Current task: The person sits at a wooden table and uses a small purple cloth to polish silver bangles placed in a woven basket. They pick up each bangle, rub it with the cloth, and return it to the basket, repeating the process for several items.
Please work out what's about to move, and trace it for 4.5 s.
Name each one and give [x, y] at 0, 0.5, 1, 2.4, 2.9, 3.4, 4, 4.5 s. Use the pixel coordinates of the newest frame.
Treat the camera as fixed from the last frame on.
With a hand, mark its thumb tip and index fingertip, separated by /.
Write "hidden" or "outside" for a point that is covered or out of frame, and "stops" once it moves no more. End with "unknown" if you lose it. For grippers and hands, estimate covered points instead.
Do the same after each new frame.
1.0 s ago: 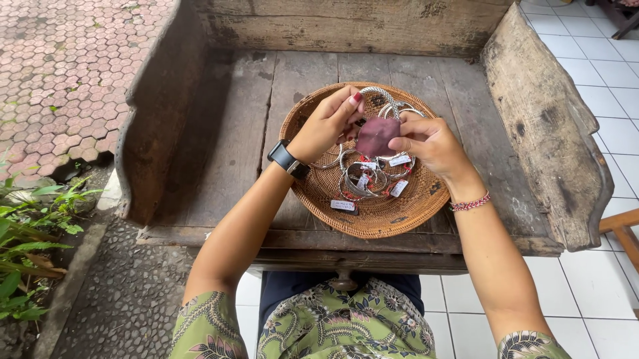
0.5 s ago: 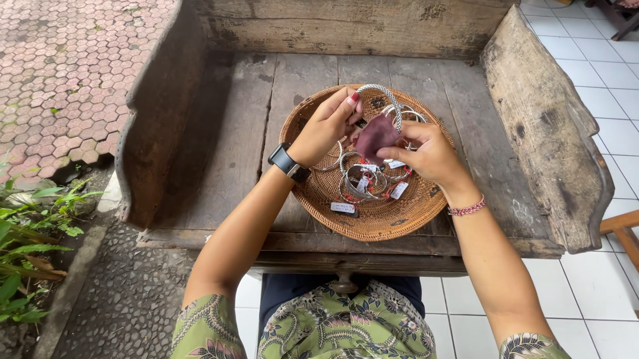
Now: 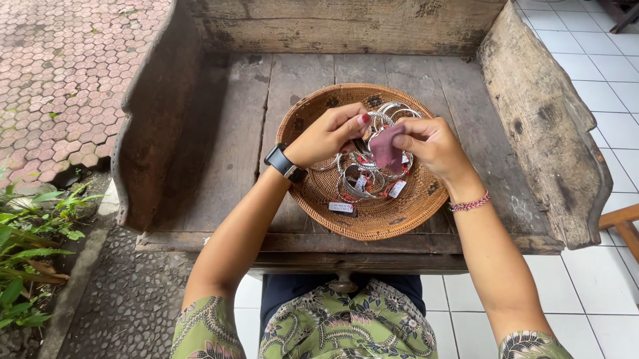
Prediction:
small purple cloth: [386, 146] [385, 144] [396, 130] [407, 121] [400, 112] [406, 112] [404, 118] [393, 122]
twisted silver open bangle: [371, 129] [370, 139] [369, 122] [383, 112] [379, 92] [370, 96] [374, 110] [373, 113]
left hand: [366, 115]/[367, 130] [377, 129]/[379, 135] [377, 127]/[370, 113] [375, 129]/[386, 111] [356, 102]/[366, 100] [346, 94]/[360, 94] [353, 102]/[360, 94] [353, 103]/[358, 94]
right hand: [387, 139]/[387, 147] [386, 136]/[388, 143] [399, 121]/[395, 124] [421, 107]/[409, 115] [412, 106]/[403, 103] [416, 101]/[406, 96] [409, 107]/[399, 102] [406, 112]/[406, 107]

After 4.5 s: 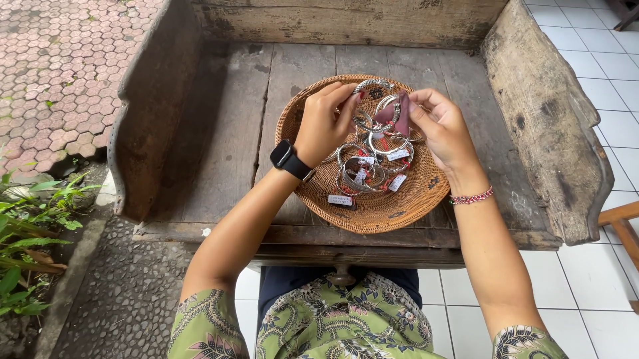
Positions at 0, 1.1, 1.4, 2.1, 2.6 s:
small purple cloth: [395, 115] [393, 122] [389, 122] [391, 125] [415, 98]
left hand: [355, 94]/[361, 85] [362, 102]/[368, 97] [363, 104]/[367, 99] [372, 118]/[375, 114] [361, 104]/[364, 107]
right hand: [408, 104]/[408, 99] [394, 112]/[393, 113] [391, 118]/[396, 112] [393, 114]/[398, 115] [431, 92]/[419, 82]

